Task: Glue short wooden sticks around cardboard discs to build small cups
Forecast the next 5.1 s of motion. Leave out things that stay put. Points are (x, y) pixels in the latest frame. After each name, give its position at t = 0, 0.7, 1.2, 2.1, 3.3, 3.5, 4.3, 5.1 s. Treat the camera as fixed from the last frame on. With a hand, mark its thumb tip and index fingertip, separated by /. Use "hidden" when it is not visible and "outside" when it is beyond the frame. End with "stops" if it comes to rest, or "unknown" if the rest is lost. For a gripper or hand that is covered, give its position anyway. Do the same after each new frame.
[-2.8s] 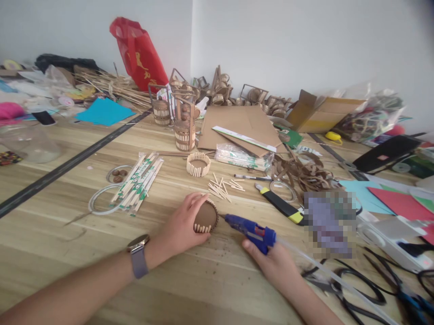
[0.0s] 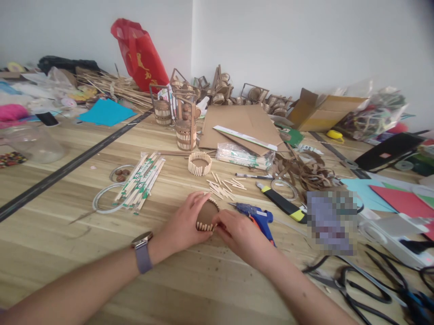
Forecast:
blue hot glue gun: (258, 218) (258, 218) (258, 218) hidden (259, 215) (263, 221) (256, 236) (248, 238)
right hand: (219, 227)/(213, 229) (217, 226)/(210, 228) (216, 227)/(211, 225) (228, 224)/(230, 220) (255, 230)/(259, 228) (254, 234)/(259, 237) (246, 246)/(247, 248) (241, 246)/(235, 244)

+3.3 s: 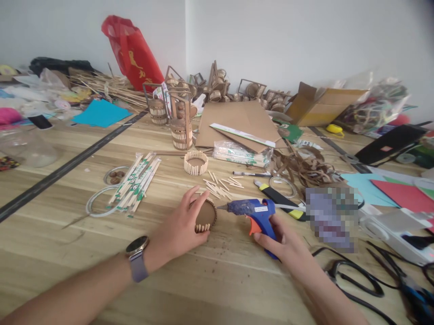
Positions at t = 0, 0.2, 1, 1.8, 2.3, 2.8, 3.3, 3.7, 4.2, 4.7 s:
blue hot glue gun: (256, 214) (260, 221) (253, 236) (245, 238) (245, 239) (244, 239) (244, 239) (244, 239) (244, 240) (251, 237)
right hand: (252, 230)/(257, 227) (251, 234)/(256, 237) (242, 246)/(244, 248) (237, 246)/(232, 245) (237, 247)/(230, 243) (235, 246)/(227, 238) (235, 247)/(228, 235) (236, 248)/(227, 234) (235, 247)/(228, 231) (238, 243)/(236, 241)

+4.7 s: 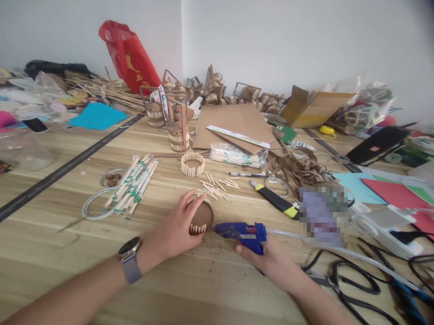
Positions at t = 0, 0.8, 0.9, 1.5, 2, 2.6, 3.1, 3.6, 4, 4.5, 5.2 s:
blue hot glue gun: (246, 236) (260, 223) (261, 225) (247, 216) (248, 214) (260, 229) (242, 239) (239, 240) (237, 241) stops
right hand: (234, 242)/(232, 241) (252, 238)/(244, 237) (257, 250)/(244, 239) (264, 253)/(244, 223) (255, 236)/(247, 216) (250, 238)/(247, 243) (234, 247)/(234, 246) (230, 249)/(233, 241) (230, 247)/(231, 242) stops

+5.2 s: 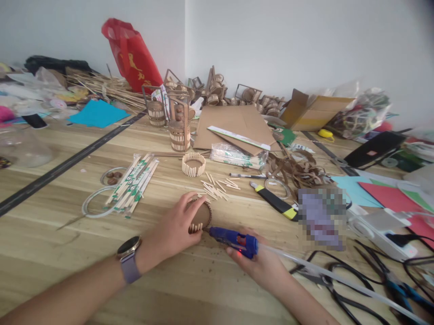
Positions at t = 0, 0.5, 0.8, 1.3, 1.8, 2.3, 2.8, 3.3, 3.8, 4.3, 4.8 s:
blue hot glue gun: (237, 241) (236, 241) (236, 241) (236, 241) (244, 230) (245, 211) (241, 212) stops
short wooden stick: hidden hidden hidden hidden hidden hidden hidden (205, 184) (212, 207) (204, 227) (204, 228)
right hand: (229, 245)/(229, 242) (229, 245)/(228, 242) (229, 245)/(229, 244) (228, 245)/(229, 244) (233, 234)/(230, 229) (250, 217)/(247, 218) (220, 198)/(218, 200) (202, 186)/(204, 182) (215, 211)/(213, 213) (209, 229)/(209, 235) (210, 232)/(209, 236)

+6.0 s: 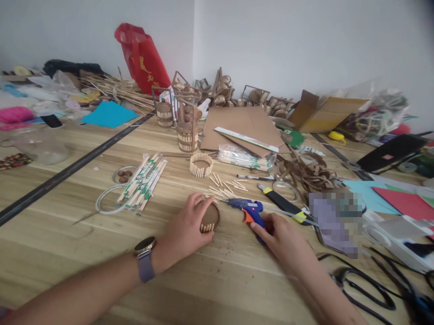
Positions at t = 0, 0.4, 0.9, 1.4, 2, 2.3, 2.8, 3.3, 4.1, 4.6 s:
blue hot glue gun: (251, 210) (253, 209) (267, 222) (257, 231) (249, 236) (248, 236) (247, 236) (247, 236) (247, 237) (252, 227)
right hand: (253, 221)/(260, 223) (255, 219)/(258, 222) (255, 230)/(259, 232) (243, 240)/(237, 235) (237, 245)/(232, 240) (237, 244)/(234, 241) (235, 243)/(232, 239) (235, 243)/(232, 239) (234, 242)/(231, 238) (239, 231)/(237, 233)

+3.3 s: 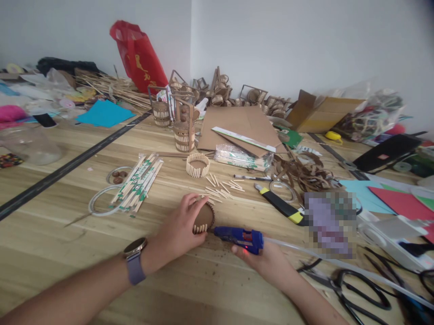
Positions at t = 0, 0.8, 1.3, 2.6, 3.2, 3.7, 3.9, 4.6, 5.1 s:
blue hot glue gun: (242, 238) (242, 239) (248, 229) (247, 207) stops
left hand: (198, 229)/(209, 198) (198, 229)/(209, 197) (199, 230)/(209, 198) (196, 232)/(207, 199) (199, 235)/(212, 202) (201, 235)/(213, 202) stops
right hand: (230, 245)/(228, 241) (230, 244)/(227, 239) (235, 232)/(234, 234) (212, 205)/(212, 208) (228, 227)/(220, 224) (218, 232)/(211, 233) (215, 234)/(208, 236) (212, 235)/(207, 239) (212, 235)/(207, 239)

